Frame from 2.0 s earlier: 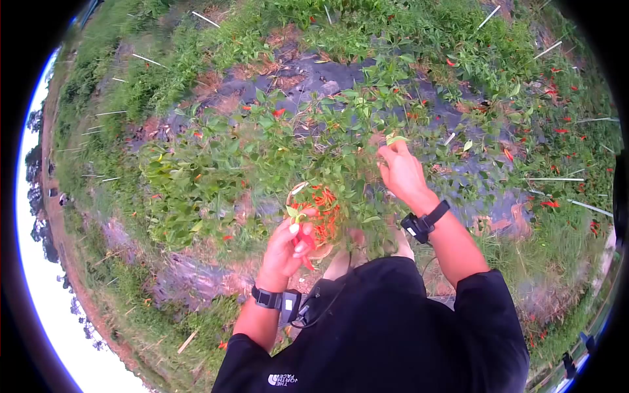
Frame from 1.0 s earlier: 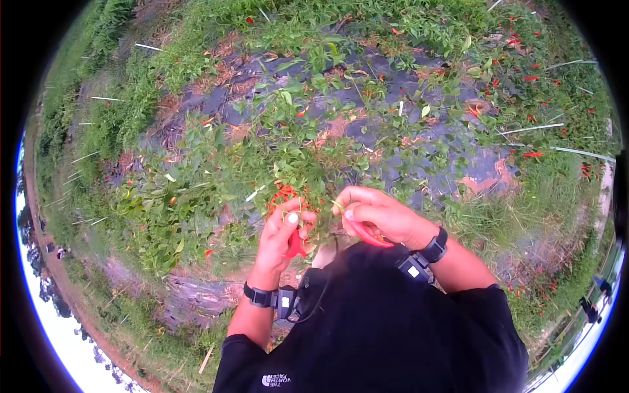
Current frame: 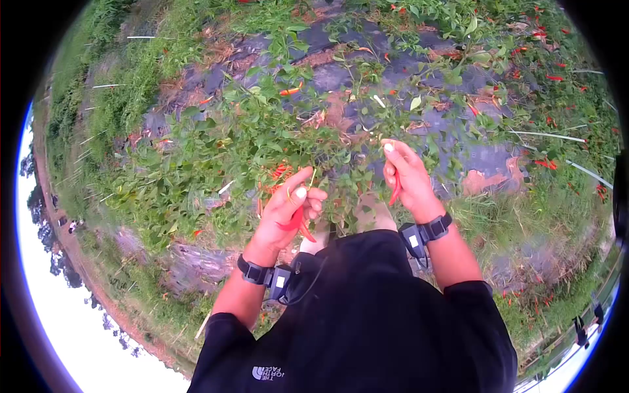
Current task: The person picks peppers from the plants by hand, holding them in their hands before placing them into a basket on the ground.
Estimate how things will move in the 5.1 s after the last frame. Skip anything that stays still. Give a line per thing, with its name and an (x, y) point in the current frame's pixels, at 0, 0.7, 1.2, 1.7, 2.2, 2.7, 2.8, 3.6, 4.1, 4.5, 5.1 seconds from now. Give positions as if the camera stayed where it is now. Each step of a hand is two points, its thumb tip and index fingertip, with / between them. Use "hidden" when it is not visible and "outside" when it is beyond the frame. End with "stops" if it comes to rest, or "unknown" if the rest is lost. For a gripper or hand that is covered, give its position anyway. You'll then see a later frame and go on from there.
bunch of red chili peppers: (297, 222) (301, 211) (250, 243) (242, 264) (246, 266) (260, 264) (270, 262) (277, 293) hidden hidden hidden
long red chili pepper: (396, 189) (304, 212) hidden hidden hidden hidden hidden hidden hidden hidden hidden
small green pepper: hidden hidden hidden hidden hidden hidden (259, 236) (286, 268) (297, 259) (242, 213) hidden
left hand: (303, 188)/(310, 167) (285, 187)/(297, 179) (240, 221)/(251, 210) (236, 246)/(242, 235) (240, 245)/(245, 233) (245, 243)/(245, 225) (259, 239)/(257, 218) (275, 281)/(278, 277) (268, 238)/(264, 236) (256, 265)/(255, 259) (227, 256)/(227, 251)
right hand: (393, 143)/(390, 151) (291, 187)/(290, 178) (239, 126)/(239, 119) (260, 116)/(264, 111) (248, 118)/(249, 113) (210, 202)/(213, 195) (250, 218)/(253, 213) (283, 261)/(283, 259) (294, 251)/(293, 249) (238, 209)/(237, 205) (226, 175)/(225, 168)

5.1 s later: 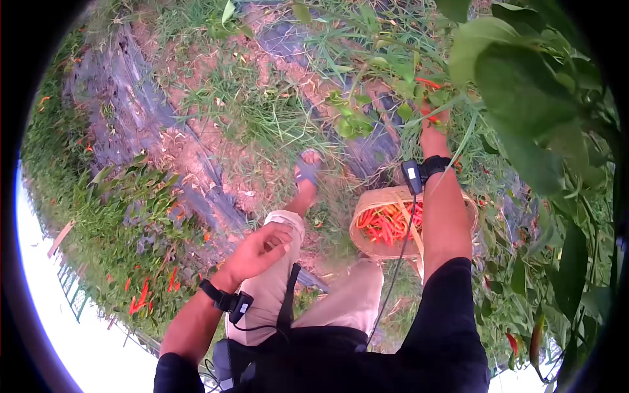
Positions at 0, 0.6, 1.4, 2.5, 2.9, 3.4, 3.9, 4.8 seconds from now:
red chili pepper: (429, 115) (440, 130) (396, 296) hidden hidden hidden hidden hidden
thin red chili pepper: hidden hidden (438, 170) (438, 170) (417, 147) (393, 124) (458, 285) hidden
left hand: (284, 246)/(289, 230) (295, 258)/(306, 237) (388, 303)/(382, 300) (328, 167)/(329, 158) (337, 113)/(343, 105) (332, 119)/(339, 109) (376, 217)/(379, 207) (397, 281)/(400, 269)
right hand: (427, 111)/(434, 101) (451, 128)/(445, 122) (416, 286)/(403, 287) (408, 250)/(405, 247) (403, 242)/(400, 238) (402, 261)/(397, 257) (317, 282)/(322, 266) (473, 262)/(473, 257)

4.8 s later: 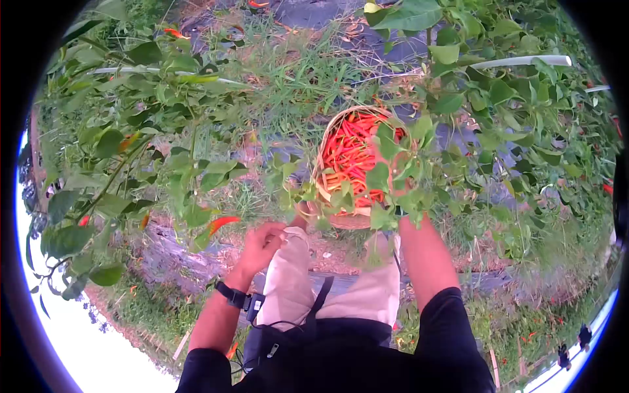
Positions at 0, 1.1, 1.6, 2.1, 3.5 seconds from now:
left hand: (281, 236)/(282, 227) (393, 121)/(398, 103) (390, 128)/(392, 120) (381, 147)/(375, 142) (265, 239)/(267, 230)
right hand: (391, 147)/(390, 142) (422, 117)/(417, 114) (404, 117)/(401, 116) (410, 127)/(411, 123) (346, 214)/(352, 198)

